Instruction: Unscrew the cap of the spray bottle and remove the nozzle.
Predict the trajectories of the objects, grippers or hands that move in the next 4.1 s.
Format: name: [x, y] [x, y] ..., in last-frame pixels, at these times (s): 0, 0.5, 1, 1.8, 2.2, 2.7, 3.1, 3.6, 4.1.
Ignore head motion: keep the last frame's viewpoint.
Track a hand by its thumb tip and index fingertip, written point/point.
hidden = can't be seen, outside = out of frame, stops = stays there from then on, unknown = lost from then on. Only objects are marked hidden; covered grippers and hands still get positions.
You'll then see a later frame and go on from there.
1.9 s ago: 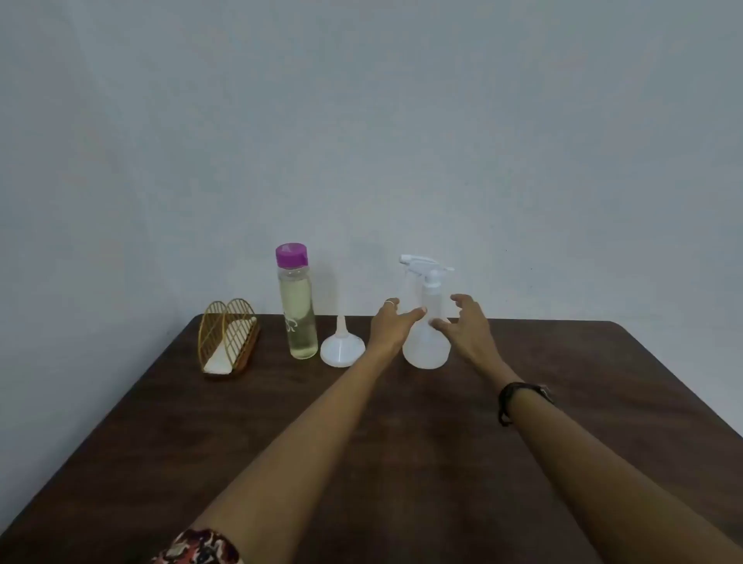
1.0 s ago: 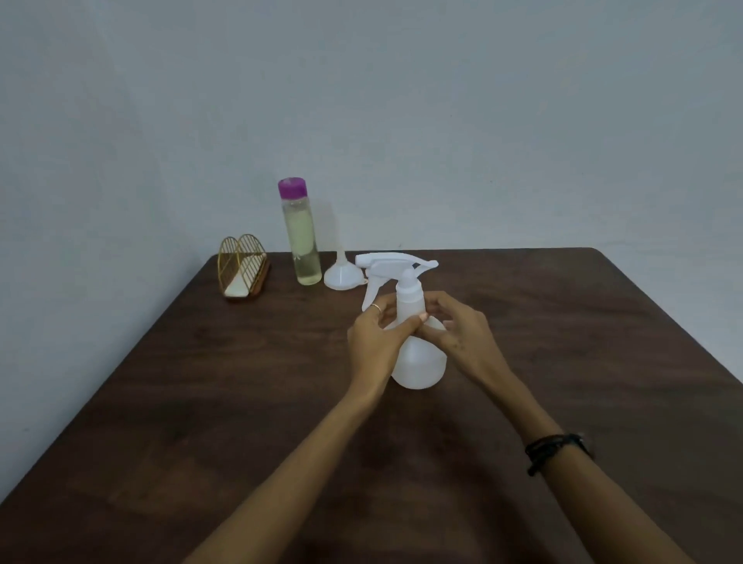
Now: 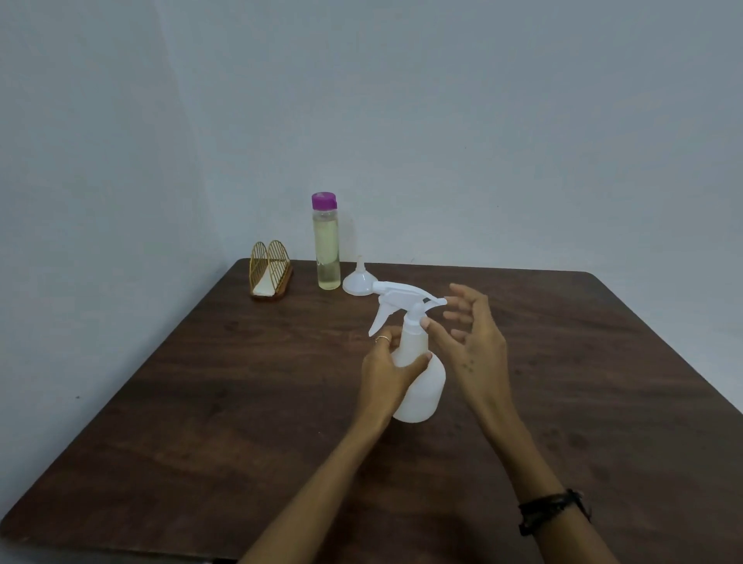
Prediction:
translucent white spray bottle body: [418, 384] [426, 393] [426, 397] [425, 400] [424, 402] [421, 412] [424, 404] stops
white trigger spray nozzle with tube: [407, 299] [410, 303] [412, 309] [414, 310] stops
left hand: [428, 351]/[411, 335] [436, 346]/[413, 342] [431, 342]/[419, 341] [438, 348]/[422, 338] [437, 351]/[426, 340] [420, 347]/[416, 343] [435, 347]/[424, 334] [444, 348]/[421, 337] [439, 350]/[423, 344]
right hand: [425, 317]/[448, 283] [411, 317]/[418, 295] [395, 334]/[407, 307] [404, 336]/[422, 307] [401, 335]/[438, 308] [391, 335]/[426, 307] [405, 333]/[427, 309] [413, 327]/[415, 312] [407, 331]/[438, 306]

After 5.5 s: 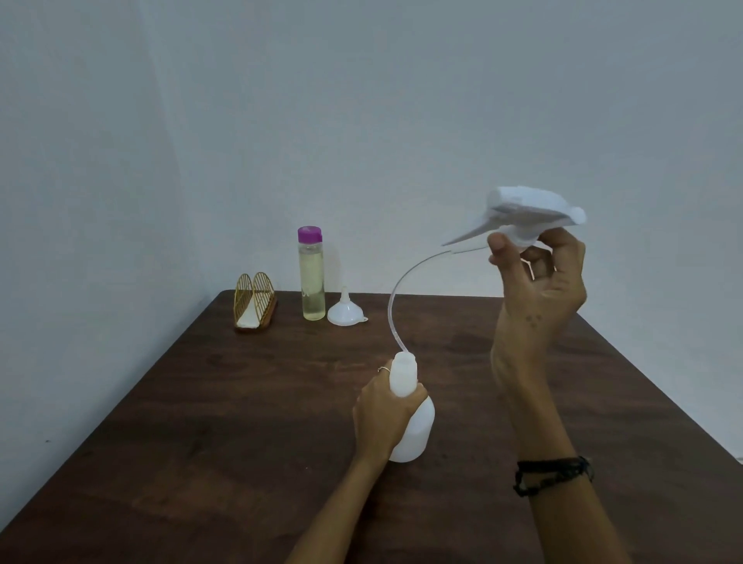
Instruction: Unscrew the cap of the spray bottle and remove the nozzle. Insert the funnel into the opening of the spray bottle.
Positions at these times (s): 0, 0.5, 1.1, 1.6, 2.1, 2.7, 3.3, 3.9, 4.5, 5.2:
translucent white spray bottle body: [414, 421] [415, 423] [414, 422] [415, 422] [414, 422] [412, 420] [401, 411] stops
white trigger spray nozzle with tube: [526, 213] [502, 288] [487, 337] [466, 383] [465, 410] [457, 428] [472, 437] stops
white plastic funnel: [345, 312] [345, 312] [345, 312] [345, 312] [345, 312] [345, 312] [345, 312] [349, 306] [358, 299] [394, 263]
left hand: [420, 380]/[403, 373] [418, 378]/[403, 375] [419, 379]/[402, 374] [419, 380]/[398, 367] [419, 379]/[398, 371] [417, 378]/[396, 372] [392, 386]/[380, 366] [342, 313]/[334, 298] [353, 281]/[351, 279] [379, 304]/[390, 288]

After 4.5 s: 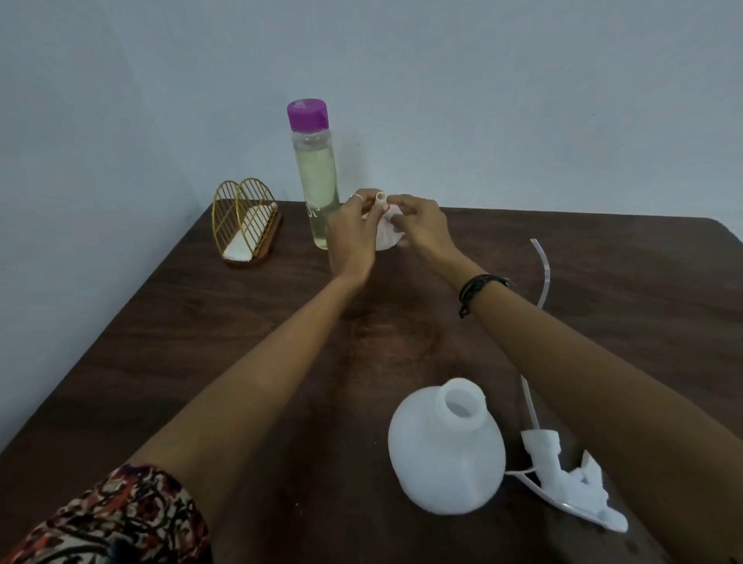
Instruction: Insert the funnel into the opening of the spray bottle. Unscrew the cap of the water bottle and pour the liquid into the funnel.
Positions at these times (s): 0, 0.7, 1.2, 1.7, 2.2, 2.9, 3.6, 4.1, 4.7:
white plastic funnel: [387, 228] [459, 196] [501, 331] [487, 381] [469, 383] [482, 382] [489, 355] stops
left hand: [380, 198]/[377, 194] [415, 296]/[444, 260] [450, 355]/[420, 263] [466, 401]/[406, 293] [346, 299]/[405, 289] [430, 376]/[420, 326] [394, 395]/[377, 348] [289, 338]/[274, 308] [306, 241]/[297, 219]
right hand: [391, 214]/[385, 202] [484, 142]/[495, 171] [504, 359]/[606, 307] [496, 448]/[589, 340] [553, 432]/[608, 403] [483, 447]/[566, 366] [464, 508]/[507, 516] [295, 317]/[315, 292] [302, 235]/[338, 218]

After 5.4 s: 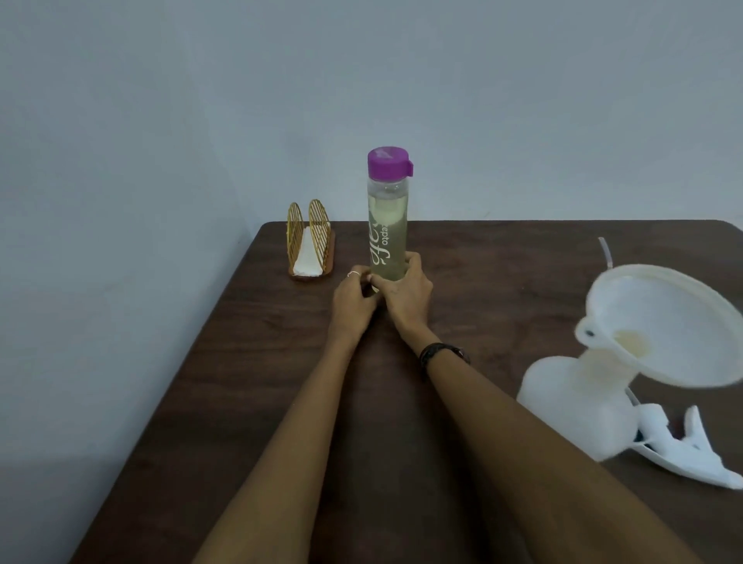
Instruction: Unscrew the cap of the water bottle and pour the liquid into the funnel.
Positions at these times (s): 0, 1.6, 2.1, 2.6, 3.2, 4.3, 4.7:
clear water bottle with white lettering: [388, 233] [507, 474] [495, 452] [501, 455] [505, 466] [500, 453] [500, 456]
purple screw cap: [389, 164] [564, 408] [555, 382] [591, 404] [628, 441] [652, 456] [633, 438]
left hand: [382, 291]/[374, 275] [581, 526]/[518, 470] [561, 513]/[494, 433] [562, 514]/[502, 438] [573, 527]/[513, 443] [552, 494]/[509, 439] [551, 501]/[511, 444]
right hand: [369, 278]/[393, 260] [617, 463]/[592, 382] [497, 391]/[507, 343] [520, 429]/[589, 326] [527, 465]/[638, 337] [599, 451]/outside [560, 451]/[627, 378]

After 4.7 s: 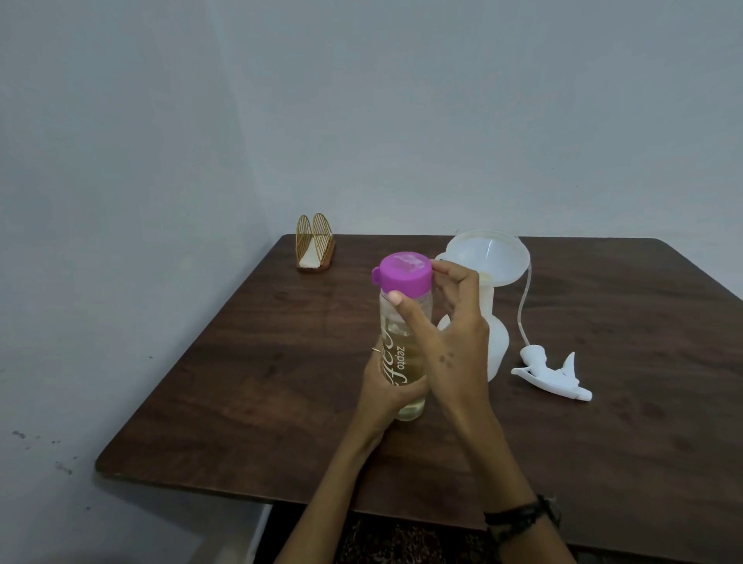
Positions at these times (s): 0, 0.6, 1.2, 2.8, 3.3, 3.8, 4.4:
translucent white spray bottle body: [496, 340] [496, 340] [496, 340] hidden [411, 349] [403, 350] [386, 340]
white plastic funnel: [489, 258] [489, 258] [489, 258] hidden [423, 257] [403, 263] [375, 256]
clear water bottle with white lettering: [403, 354] [405, 339] [401, 336] [453, 360] [455, 359] [451, 357] [473, 292]
purple screw cap: [405, 273] [447, 259] [512, 387] [529, 414] stops
right hand: [387, 293]/[424, 263] [425, 265]/[475, 220] [489, 385]/[522, 372] [426, 398]/[458, 348] [427, 397]/[461, 348] [410, 385]/[447, 345] [454, 329]/[471, 277]

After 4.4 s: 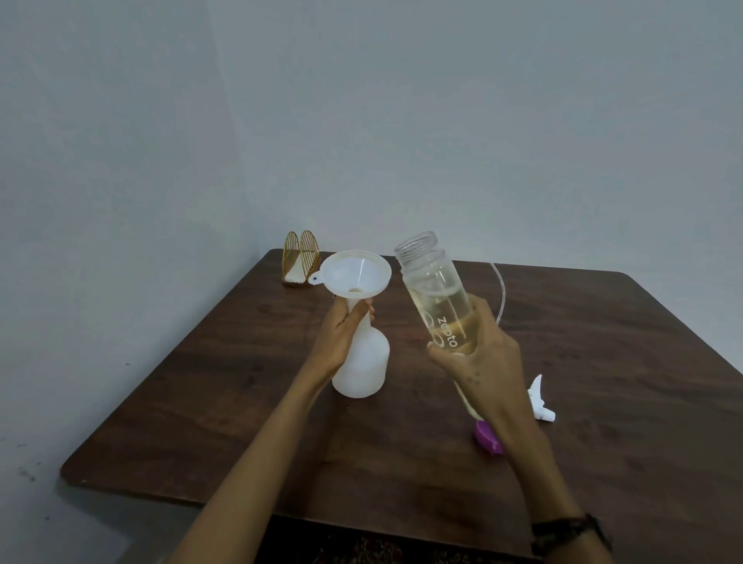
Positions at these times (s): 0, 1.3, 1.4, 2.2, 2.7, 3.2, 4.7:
white plastic funnel: [355, 274] [344, 278] stops
clear water bottle with white lettering: [445, 313] [426, 287] stops
left hand: [371, 294]/[375, 305] [367, 298]/[365, 292] [367, 300]/[368, 296] [364, 300]/[367, 298] [361, 302]/[364, 297] [366, 298]/[367, 294] [367, 300]/[372, 303]
right hand: [426, 347]/[444, 299] [435, 315]/[432, 261] [435, 315]/[433, 261] [436, 317]/[434, 265] [435, 318]/[434, 263] [434, 314]/[431, 255] [430, 314]/[430, 251]

